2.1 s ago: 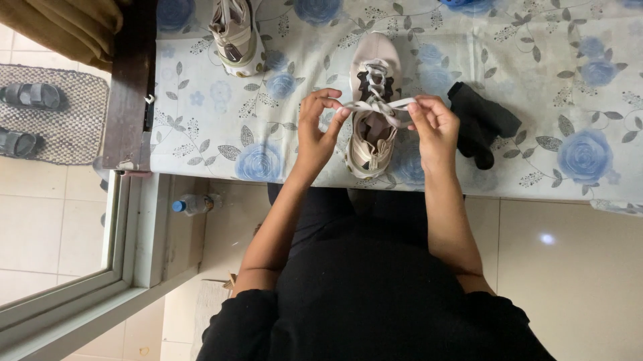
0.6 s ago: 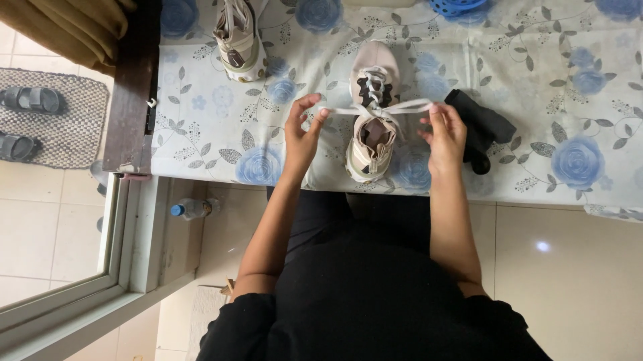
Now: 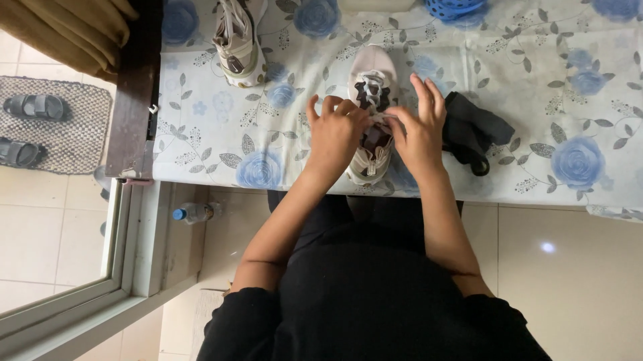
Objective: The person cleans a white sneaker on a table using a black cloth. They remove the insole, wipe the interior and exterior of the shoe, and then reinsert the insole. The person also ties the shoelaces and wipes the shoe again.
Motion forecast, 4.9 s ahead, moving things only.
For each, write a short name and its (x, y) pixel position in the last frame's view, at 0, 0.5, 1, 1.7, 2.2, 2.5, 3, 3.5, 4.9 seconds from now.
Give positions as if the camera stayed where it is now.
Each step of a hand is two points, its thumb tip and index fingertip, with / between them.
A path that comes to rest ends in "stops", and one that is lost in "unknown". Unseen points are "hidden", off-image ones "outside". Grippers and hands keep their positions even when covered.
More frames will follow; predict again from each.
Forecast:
left hand: (367, 123)/(363, 118) (361, 117)/(357, 116) (357, 115)/(354, 118) (357, 119)/(357, 110) (355, 124)/(348, 122) (350, 126)/(342, 120) (357, 122)/(352, 115) (326, 113)/(325, 116) (313, 86)/(316, 100)
right hand: (389, 113)/(388, 111) (395, 114)/(395, 117) (397, 113)/(398, 119) (416, 111)/(420, 105) (400, 123)/(406, 125) (413, 124)/(416, 127) (394, 123)/(396, 116) (422, 114)/(423, 117) (449, 108)/(444, 117)

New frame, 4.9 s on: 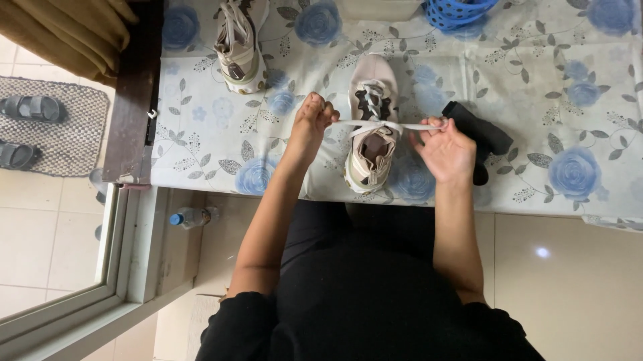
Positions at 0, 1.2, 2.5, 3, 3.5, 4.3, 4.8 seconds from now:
white sneaker: (372, 123) (376, 122) (373, 124) (373, 126) (373, 126) (373, 126) (357, 127)
black cloth: (479, 135) (468, 130) (439, 149) (367, 189) (357, 199) (353, 192) (424, 194)
left hand: (316, 96)/(320, 109) (341, 121)/(336, 107) (388, 188)/(351, 145) (343, 199)/(328, 154) (344, 206)/(344, 183) (340, 184)/(342, 167) (394, 183)/(382, 167)
right hand: (452, 119)/(446, 128) (439, 147)/(482, 116) (444, 140)/(452, 130) (372, 203)/(360, 197) (367, 211)/(353, 204) (360, 209)/(352, 190) (431, 204)/(426, 189)

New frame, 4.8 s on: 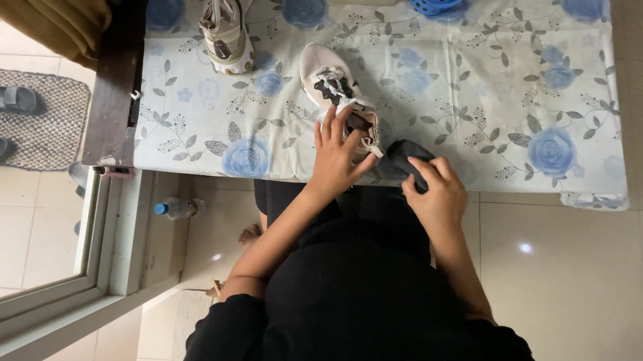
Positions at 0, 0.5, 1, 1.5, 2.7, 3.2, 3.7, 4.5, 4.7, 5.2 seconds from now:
black cloth: (407, 161) (371, 193) (391, 159) (371, 157) (343, 43) (359, 66) (337, 65) (321, 52) (328, 60) (322, 84)
left hand: (378, 153)/(366, 139) (372, 151)/(361, 144) (354, 153)/(342, 150) (334, 150)/(325, 151) (343, 170)/(336, 153) (348, 159)/(307, 124) (350, 162)/(311, 124) (348, 161)/(313, 124) (349, 156)/(305, 124) (352, 160)/(298, 125)
right hand: (414, 176)/(409, 161) (380, 198)/(372, 190) (401, 166)/(394, 154) (377, 159)/(365, 153) (348, 40)/(339, 32) (359, 69)/(353, 55) (353, 71)/(338, 64) (320, 53)/(307, 47) (318, 67)/(311, 63) (313, 91)/(304, 99)

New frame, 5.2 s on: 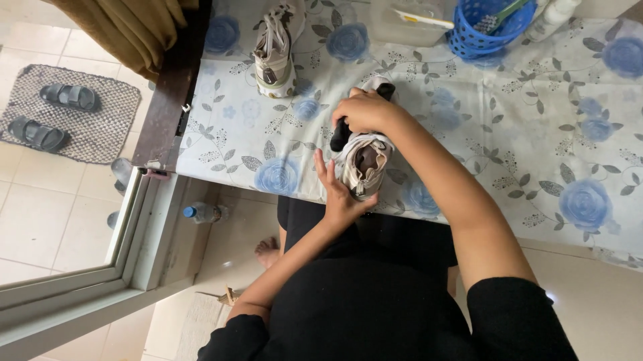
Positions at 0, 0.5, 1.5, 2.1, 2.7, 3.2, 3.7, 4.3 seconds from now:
white sneaker: (367, 143) (368, 135) (365, 138) (368, 138) (374, 138) (414, 146) (421, 138) (416, 156)
black cloth: (357, 117) (387, 70) (440, 149) (395, 172) (451, 179) (422, 86) (405, 164) (460, 93)
left hand: (379, 193)/(332, 156) (375, 189)/(333, 155) (372, 191)/(335, 154) (374, 191)/(338, 154) (374, 203)/(359, 153) (416, 198)/(445, 217) (419, 213)/(445, 240) (414, 195)/(449, 216)
right hand: (348, 122)/(338, 129) (397, 67)/(392, 59) (434, 139)/(441, 127) (387, 170)/(386, 163) (445, 184)/(444, 168) (430, 104)/(420, 82) (411, 189)/(404, 161) (413, 111)/(415, 111)

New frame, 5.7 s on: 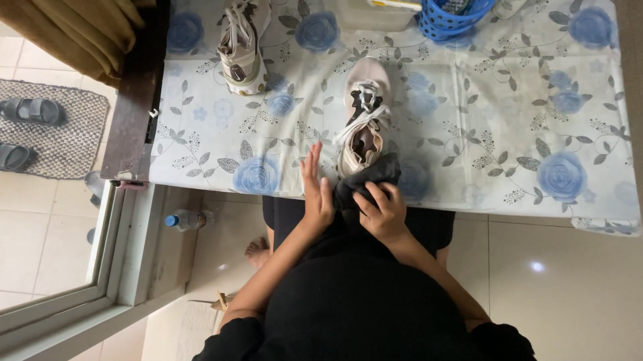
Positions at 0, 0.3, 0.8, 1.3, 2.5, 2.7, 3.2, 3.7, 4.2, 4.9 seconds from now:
black cloth: (368, 179) (370, 200) (366, 208) (369, 188) (409, 167) (423, 146) (421, 147) (475, 183) (473, 151) (444, 162)
left hand: (324, 177)/(310, 148) (342, 220)/(324, 179) (363, 206)/(362, 198) (354, 178)/(342, 140) (376, 177)/(353, 145) (376, 176)/(346, 143) (394, 186)/(407, 174) (433, 193)/(438, 172) (431, 159)/(449, 149) (435, 192)/(421, 180)
right hand: (368, 201)/(354, 196) (383, 215)/(363, 210) (368, 209)/(369, 187) (350, 196)/(346, 192) (406, 166)/(402, 149) (441, 140)/(457, 110) (431, 159)/(433, 151) (515, 172)/(512, 168) (518, 218)/(507, 216) (463, 185)/(475, 188)

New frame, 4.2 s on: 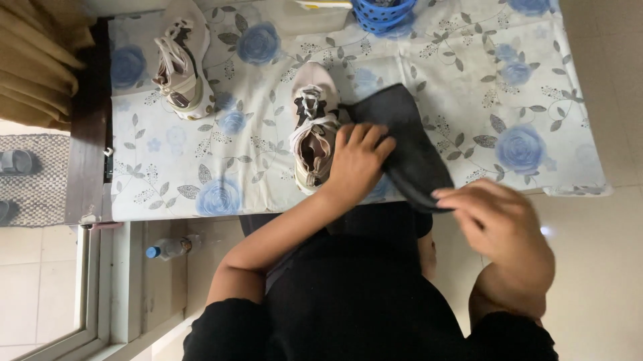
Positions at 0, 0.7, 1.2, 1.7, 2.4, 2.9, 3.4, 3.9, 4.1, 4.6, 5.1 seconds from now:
black cloth: (404, 143) (395, 154) (430, 62) (392, 124) (390, 130) (393, 133) (385, 130) (381, 139) stops
left hand: (375, 155)/(389, 143) (392, 185)/(379, 174) (395, 94)/(386, 83) (382, 159)/(372, 135) (373, 175)/(373, 163) (381, 124)/(380, 108) (385, 166)/(391, 139) (325, 198)/(292, 172) (328, 197)/(282, 156) (328, 192)/(278, 154) (336, 191)/(290, 146)
right hand: (458, 204)/(443, 204) (418, 174)/(431, 174) (481, 80)/(501, 71) (432, 145)/(437, 143) (417, 159)/(433, 158) (415, 129)/(440, 109) (404, 138)/(402, 123) (363, 162)/(365, 142) (363, 174)/(349, 145) (310, 190)/(331, 152) (310, 175)/(337, 132)

